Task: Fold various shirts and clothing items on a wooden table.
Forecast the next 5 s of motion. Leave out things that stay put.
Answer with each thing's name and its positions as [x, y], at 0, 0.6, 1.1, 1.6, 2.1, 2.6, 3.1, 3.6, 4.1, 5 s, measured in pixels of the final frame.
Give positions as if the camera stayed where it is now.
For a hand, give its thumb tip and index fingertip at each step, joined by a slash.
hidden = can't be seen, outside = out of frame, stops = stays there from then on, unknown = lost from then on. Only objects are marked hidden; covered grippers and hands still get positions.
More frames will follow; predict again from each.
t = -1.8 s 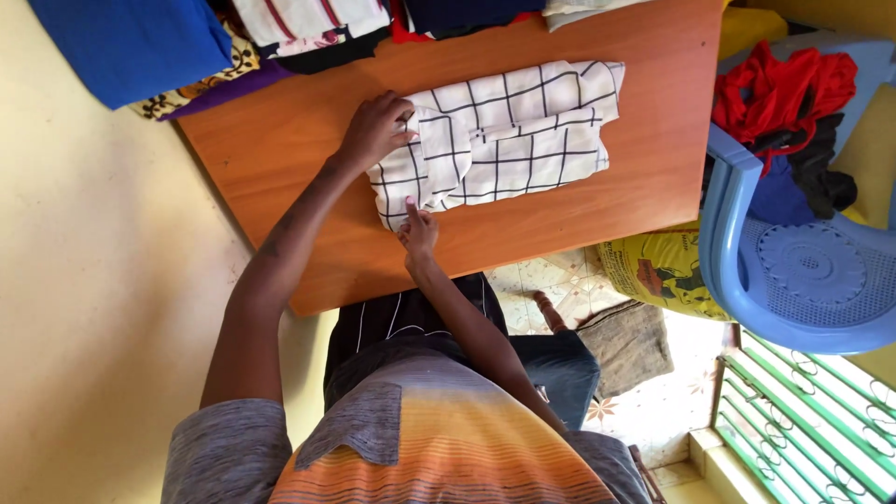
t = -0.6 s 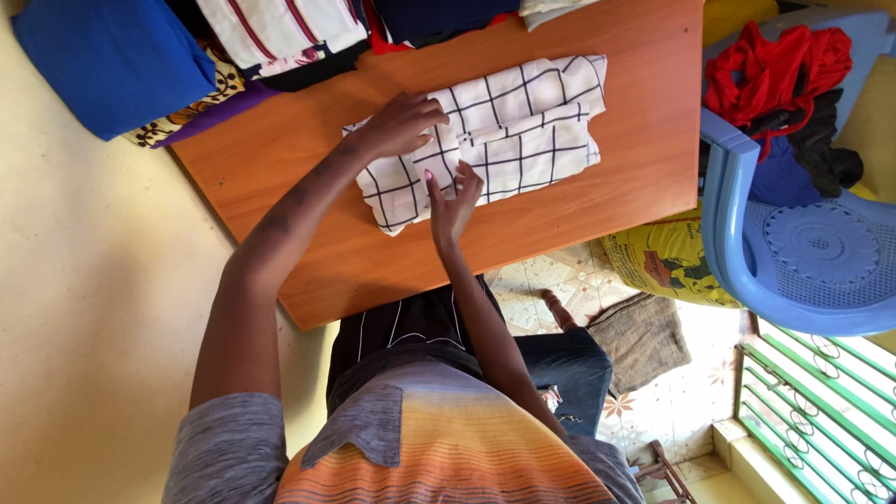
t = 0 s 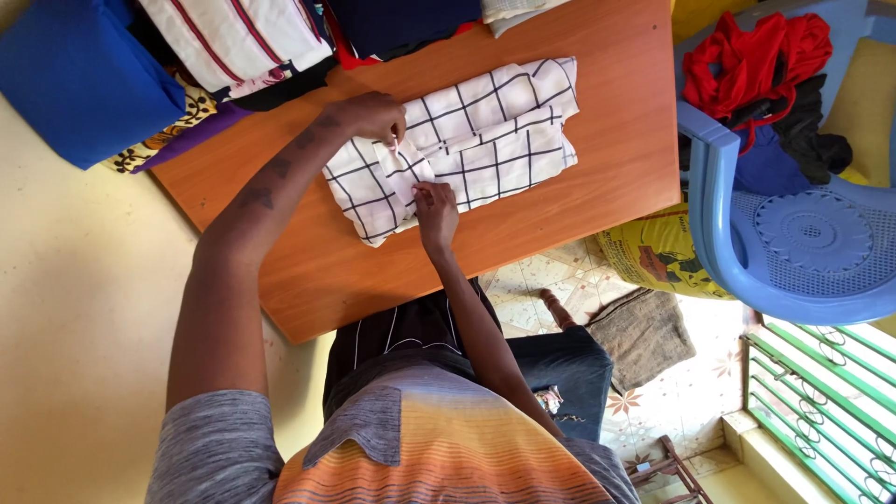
white shirt with dark grid pattern: [452, 147] [451, 146] [455, 144] [458, 142] [456, 140] [475, 145] [452, 162] [443, 175] [446, 180] [442, 186]
left hand: [389, 150]/[397, 142] [399, 148]/[402, 138] [404, 142]/[404, 131] [344, 147]/[326, 119] [352, 154]/[353, 125] [433, 103]/[419, 84] [394, 198]/[382, 191] [376, 228]/[373, 226] [398, 208]/[380, 188] [386, 205]/[420, 198]
right hand: [411, 190]/[418, 184] [417, 190]/[422, 187] [424, 187]/[434, 188] [363, 248]/[380, 201] [387, 227]/[391, 203] [481, 205]/[498, 191] [464, 215]/[493, 204] [488, 211]/[500, 200] [494, 224]/[499, 221] [484, 242]/[465, 222]

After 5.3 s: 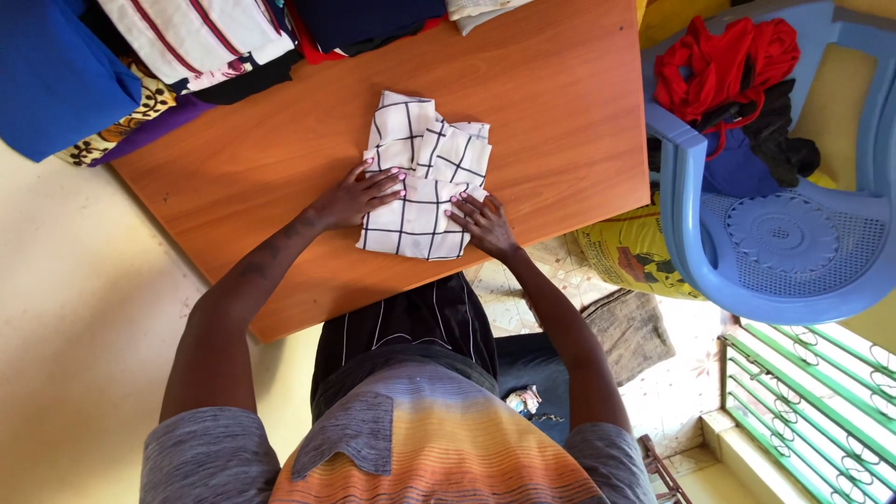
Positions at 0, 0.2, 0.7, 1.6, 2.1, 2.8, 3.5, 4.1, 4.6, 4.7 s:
white shirt with dark grid pattern: [424, 179] [427, 182] [424, 143] [415, 159] [422, 167] [425, 163] [413, 154] [411, 159] [406, 155] [404, 156]
left hand: [371, 202]/[405, 190] [370, 202]/[409, 185] [389, 171]/[382, 145] [348, 199]/[348, 202] [395, 223]/[395, 222] [393, 202]/[404, 200] [377, 191]/[380, 184] [371, 206]/[373, 226] [469, 193]/[474, 199] [467, 195]/[472, 199]
right hand: [470, 224]/[446, 209] [480, 219]/[456, 204] [460, 159]/[481, 138] [460, 195]/[466, 201] [463, 217]/[462, 220] [471, 199]/[456, 204] [471, 186]/[466, 182] [480, 192]/[497, 184] [452, 119]/[460, 128] [456, 120]/[459, 127]

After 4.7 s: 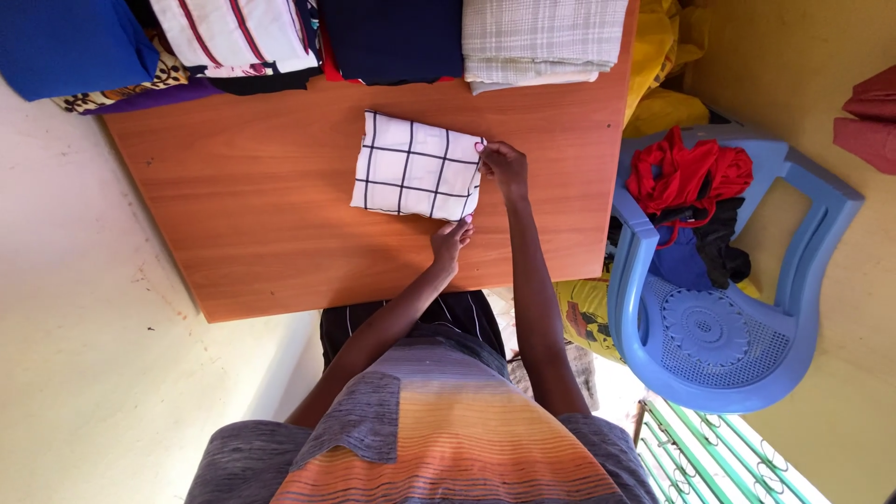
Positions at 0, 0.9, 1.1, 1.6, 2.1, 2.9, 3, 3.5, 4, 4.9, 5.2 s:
white shirt with dark grid pattern: [417, 168] [407, 172] [411, 175] [406, 200] [410, 195] outside outside [432, 9] stops
left hand: [469, 217]/[471, 222] [403, 207]/[393, 208] [401, 209]/[397, 206] [397, 226]/[387, 214] [390, 213]/[382, 184] outside outside [434, 17]/outside [435, 28]/outside [651, 341]/[676, 344] [722, 360]/[742, 362]
right hand: [480, 146]/[480, 153] [407, 162]/[416, 127] [412, 170]/[429, 130] [409, 198]/[425, 171] [426, 197]/[439, 171] outside outside outside [442, 1]/outside [620, 309]/[623, 296] [663, 320]/[666, 314]

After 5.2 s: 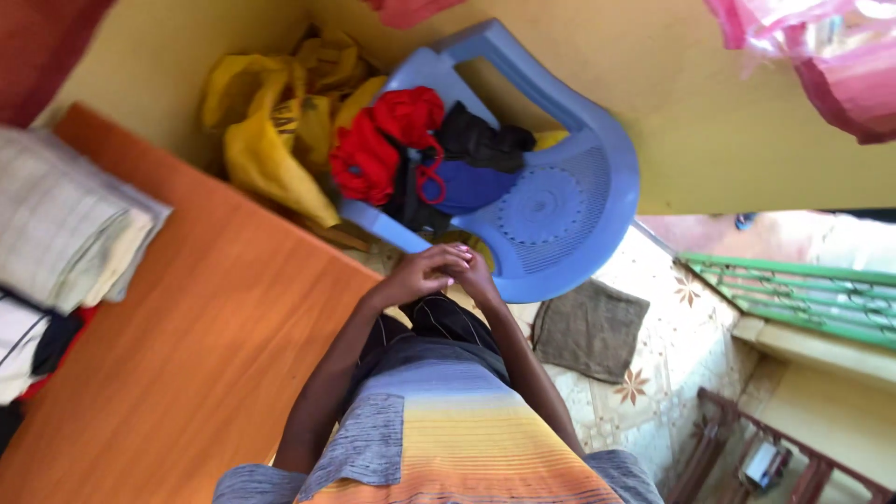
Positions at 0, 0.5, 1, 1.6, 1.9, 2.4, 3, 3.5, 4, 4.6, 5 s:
blue and black mesh garment: [468, 188] [469, 179] [466, 169] [430, 169] [356, 239] [254, 392] outside outside [149, 485] [189, 432] [127, 486]
left hand: [450, 283]/[464, 267] [437, 195]/[439, 183] [426, 197]/[423, 189] [396, 170]/[410, 164] [272, 234]/[290, 231] [156, 467]/[183, 440] outside outside outside outside outside
right hand: [444, 263]/[443, 254] [470, 202]/[472, 162] [482, 183]/[490, 165] [493, 143]/[471, 134] [403, 193]/[397, 162] [287, 329]/[278, 307] outside [126, 458]/[127, 460] [180, 407]/[177, 386] [245, 346]/[218, 339] [169, 377]/[134, 361]

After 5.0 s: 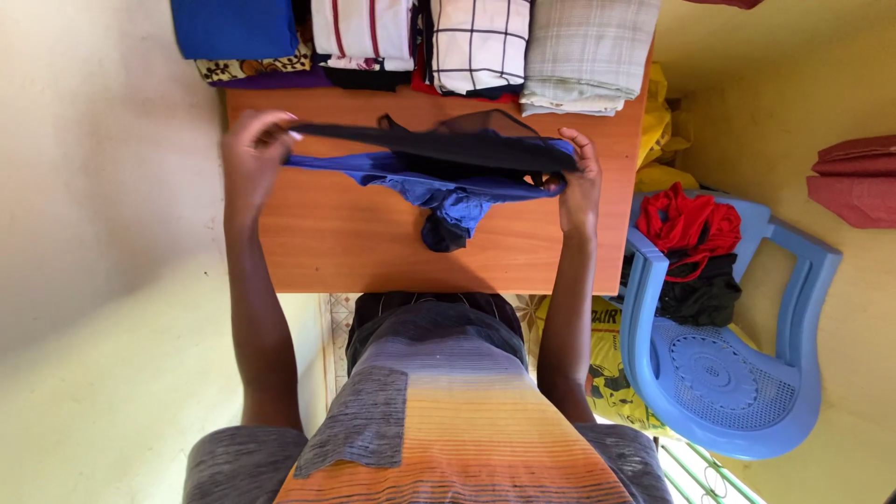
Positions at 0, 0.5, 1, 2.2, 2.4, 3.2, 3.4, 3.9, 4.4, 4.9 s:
blue and black mesh garment: [445, 171] [414, 166] [432, 174] [417, 193] [415, 193] [461, 200] [465, 198] [428, 166] [421, 152] [435, 147]
left hand: [297, 136]/[292, 120] [412, 221]/[408, 205] [435, 253]/[431, 241] [390, 162]/[407, 167] [406, 212]/[395, 188] [430, 201]/[438, 187] [442, 202]/[446, 172] [289, 134]/[287, 116] [206, 112]/[219, 102] [305, 109]/[323, 110]
right hand: [556, 162]/[563, 132] [445, 235]/[457, 214] [521, 182]/[492, 174] [456, 174]/[452, 160] [455, 162]/[445, 163] [469, 209]/[467, 190] [462, 228]/[461, 201] [524, 191]/[526, 167] [635, 158]/[663, 143] [515, 154]/[562, 135]

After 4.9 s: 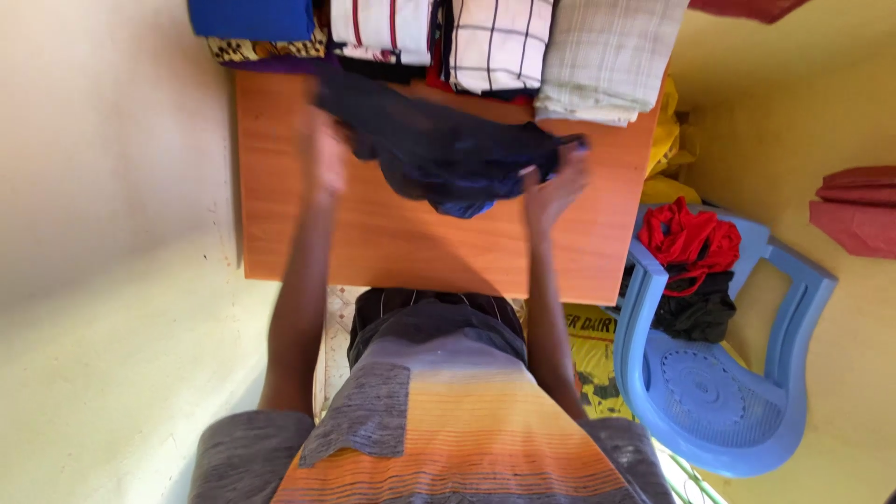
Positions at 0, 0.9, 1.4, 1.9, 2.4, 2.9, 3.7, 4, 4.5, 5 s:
blue and black mesh garment: [445, 151] [489, 173] [464, 174] [449, 173] [460, 166] [441, 167] [401, 156] [407, 146] [404, 160] [384, 168]
left hand: [317, 103]/[335, 105] [414, 166]/[420, 168] [369, 171]/[393, 163] [327, 146]/[333, 170] [442, 205]/[417, 169] [373, 185]/[376, 165] [167, 132]/[191, 120] [207, 150]/[223, 152] [406, 185]/[401, 181] [435, 213]/[432, 207]
right hand: [525, 164]/[573, 148] [500, 228]/[499, 221] [480, 257]/[478, 243] [515, 167]/[514, 169] [482, 177]/[508, 165] [456, 215]/[450, 196] [589, 133]/[589, 130] [563, 150]/[555, 158] [468, 199]/[481, 205] [458, 183]/[465, 156]

